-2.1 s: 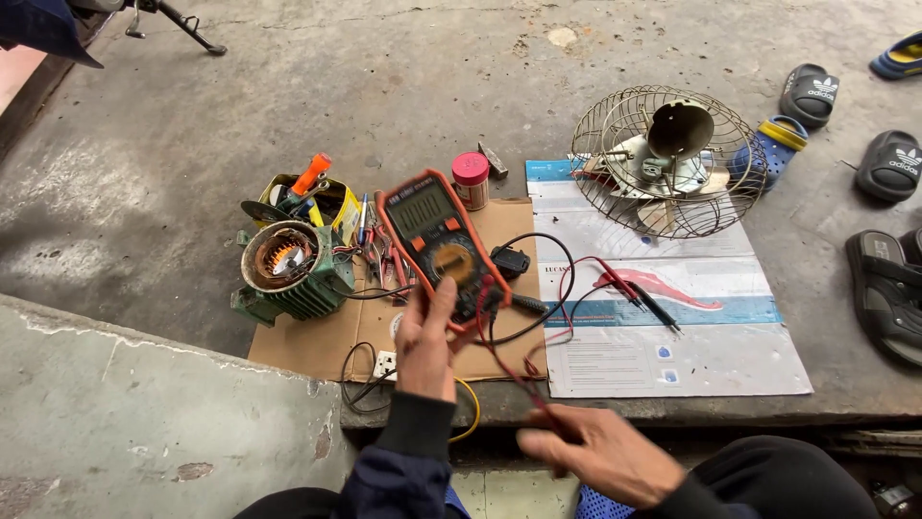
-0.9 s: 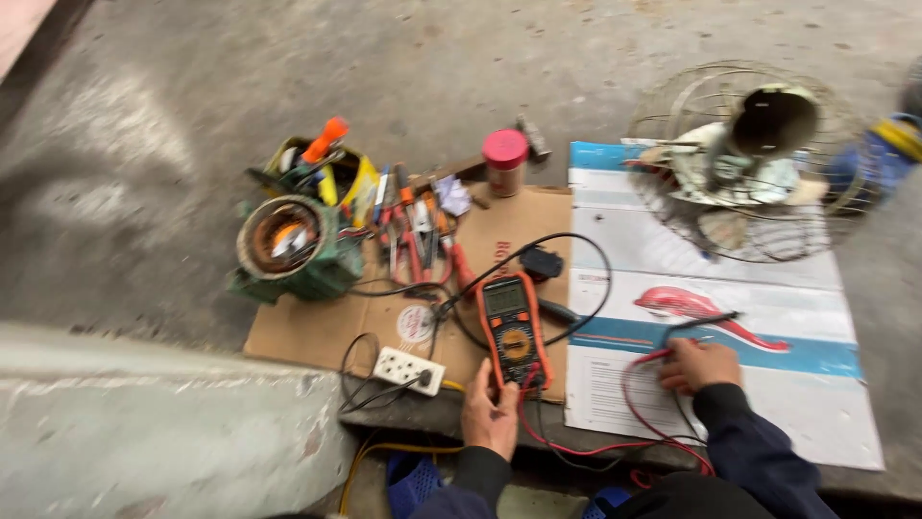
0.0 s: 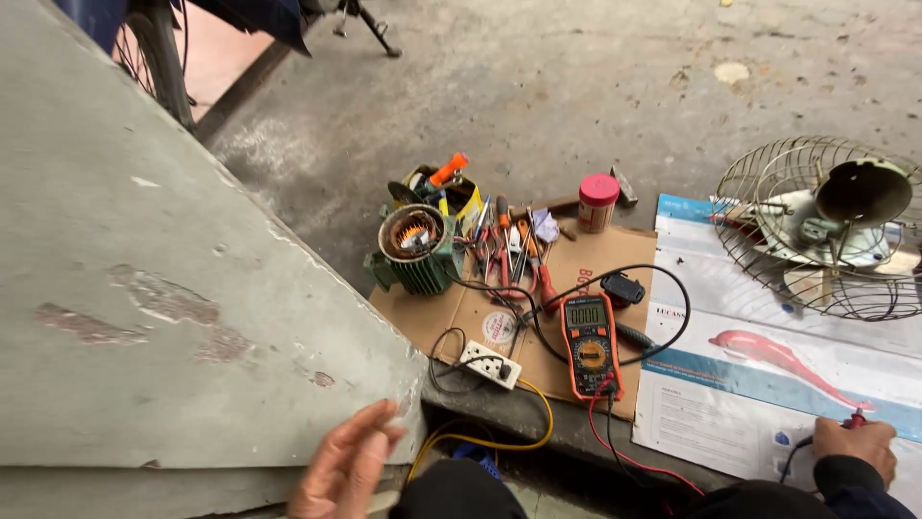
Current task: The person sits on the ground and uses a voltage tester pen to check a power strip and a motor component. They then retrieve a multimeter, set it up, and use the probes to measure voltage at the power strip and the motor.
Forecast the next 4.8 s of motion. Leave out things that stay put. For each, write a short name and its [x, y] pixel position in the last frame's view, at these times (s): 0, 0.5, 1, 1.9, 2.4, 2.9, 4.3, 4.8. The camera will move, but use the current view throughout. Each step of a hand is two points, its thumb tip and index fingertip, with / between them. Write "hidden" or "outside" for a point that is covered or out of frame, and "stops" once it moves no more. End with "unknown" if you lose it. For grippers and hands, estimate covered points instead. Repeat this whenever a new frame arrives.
red and black test probes with leads: [851, 425] [847, 347] [678, 331] [711, 343] [724, 324] [712, 334] [762, 381] [762, 381]
left hand: [380, 442]/[390, 414] [465, 437]/[476, 425] [491, 409]/[488, 398] [496, 378]/[493, 367] [490, 380]/[487, 371] [490, 381]/[487, 371] [486, 384]/[486, 370] [486, 378]/[487, 363]
right hand: [831, 418]/[865, 429] [809, 347]/[821, 352] [665, 337]/[667, 338] [686, 347]/[679, 331] [691, 324]/[691, 335] [683, 332]/[695, 358] [606, 320]/[607, 322] [534, 295]/[534, 312]

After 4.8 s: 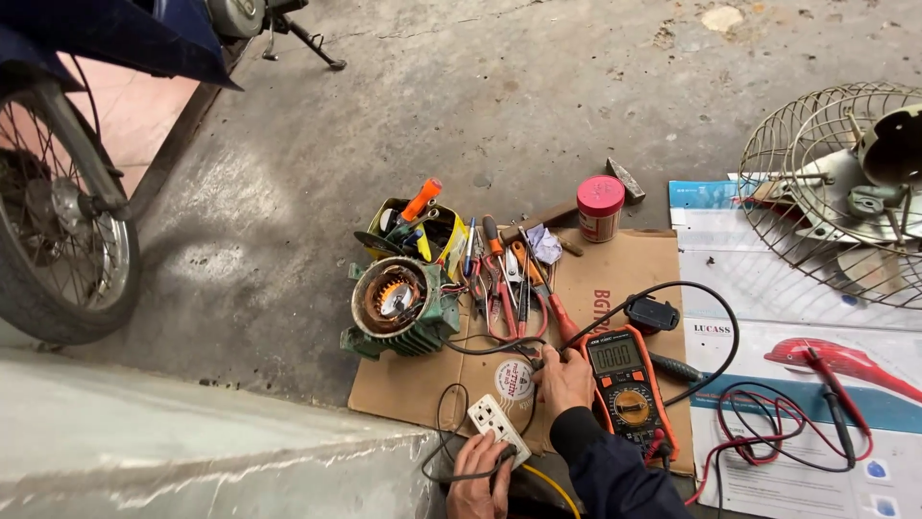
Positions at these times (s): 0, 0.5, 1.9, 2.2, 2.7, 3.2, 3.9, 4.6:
black plug with thick cord: [539, 360] [534, 370] [541, 389] [546, 381] [517, 394] [495, 404] stops
right hand: [548, 347]/[551, 366] [542, 368]/[547, 378] [547, 372]/[549, 383] [554, 366]/[556, 371] [518, 387]/[521, 391] [494, 402]/[503, 417] [492, 401]/[524, 417] [489, 403]/[500, 400]

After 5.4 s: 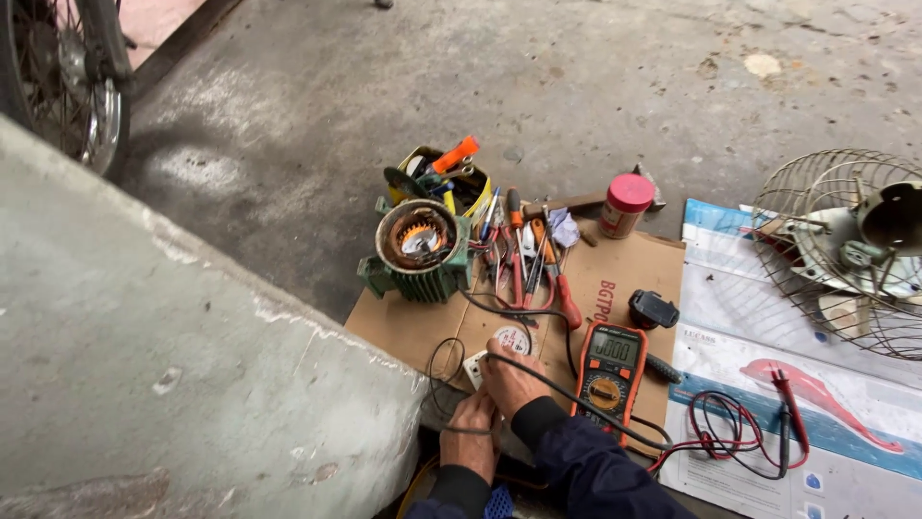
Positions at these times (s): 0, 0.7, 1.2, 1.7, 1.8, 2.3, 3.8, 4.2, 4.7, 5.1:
white power strip: [481, 376] [491, 385] [492, 395] stops
dark voltage tester pen: [661, 369] [661, 369] [661, 369] [661, 369] [661, 369] [699, 361] [614, 265] [609, 247] [566, 243] [563, 248]
right hand: [485, 360]/[494, 356] outside outside [779, 396]/[774, 360] [716, 388]/[716, 363] [714, 377]/[725, 373] [679, 266]/[632, 240] [658, 246]/[629, 236] [608, 241]/[588, 236] [607, 245]/[585, 238]

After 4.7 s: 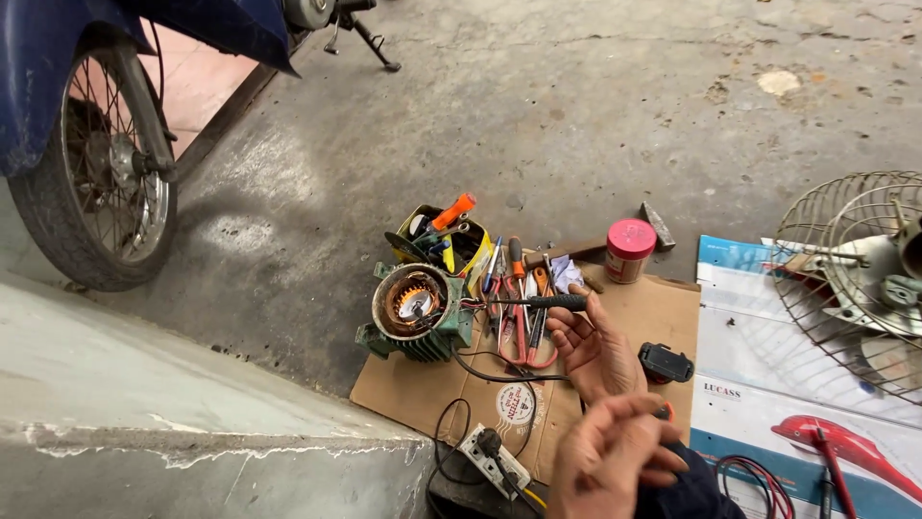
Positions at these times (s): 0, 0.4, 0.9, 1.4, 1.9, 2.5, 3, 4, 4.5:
dark voltage tester pen: [549, 301] [547, 306] [554, 307] [572, 359] [575, 349] [583, 308] [544, 307] [557, 304] [562, 304]
left hand: [650, 414]/[657, 406] [677, 428]/[677, 424] [692, 460]/[700, 439] [551, 338]/[565, 343] [559, 337]/[558, 309] [647, 427]/[631, 377] [664, 437]/[653, 395] [663, 439]/[658, 396] [664, 440]/[659, 400]
right hand: [591, 298]/[574, 290] [592, 301]/[572, 292] [599, 304]/[576, 292] [628, 355]/[584, 348] [640, 347]/[592, 327] [629, 307]/[603, 302] [590, 302]/[565, 293] [605, 304]/[579, 291] [609, 304]/[583, 292]

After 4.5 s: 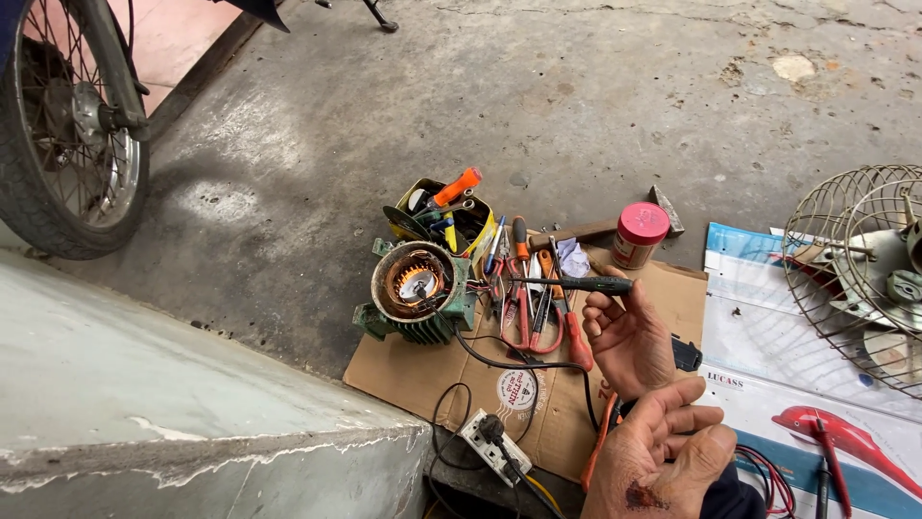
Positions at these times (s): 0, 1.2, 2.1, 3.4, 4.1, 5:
dark voltage tester pen: [585, 284] [560, 290] [611, 288] [561, 284] stops
left hand: [725, 431]/[702, 387] [736, 435]/[715, 384] [741, 441]/[722, 391] [763, 454]/[744, 405] [761, 446]/[743, 400] [759, 456]/[743, 401]
right hand: [636, 285]/[607, 271] [621, 287]/[588, 272] [668, 291]/[634, 275] [608, 281]/[583, 269] stops

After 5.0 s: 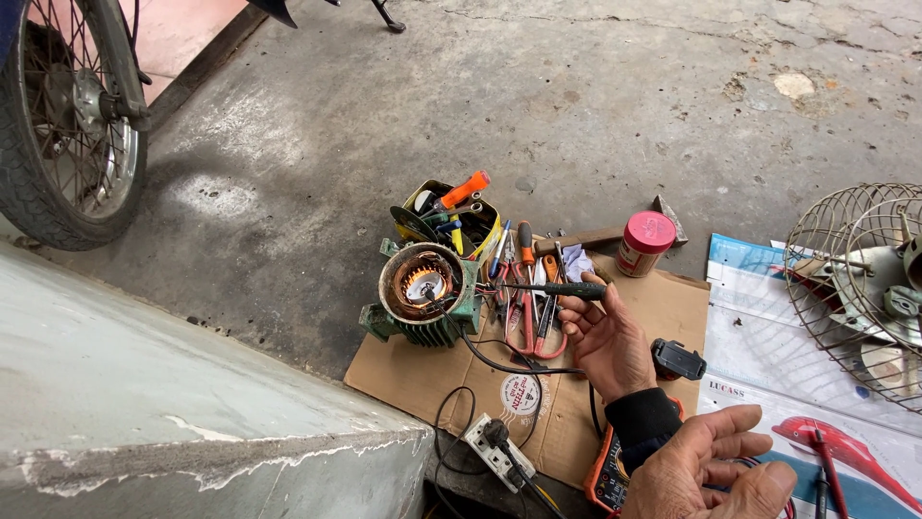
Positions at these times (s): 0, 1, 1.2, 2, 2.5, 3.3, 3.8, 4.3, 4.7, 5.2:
dark voltage tester pen: [565, 290] [564, 291] [565, 291] [564, 291] [564, 293] [566, 304] [552, 304] [549, 305] [553, 306] [557, 304]
right hand: [610, 288]/[586, 275] [610, 288]/[587, 275] [610, 288]/[586, 275] [609, 289]/[582, 277] [609, 290]/[583, 277] [609, 299]/[582, 289] [593, 300]/[568, 293] [591, 297]/[564, 289] [597, 299]/[570, 292] [600, 298]/[571, 288]

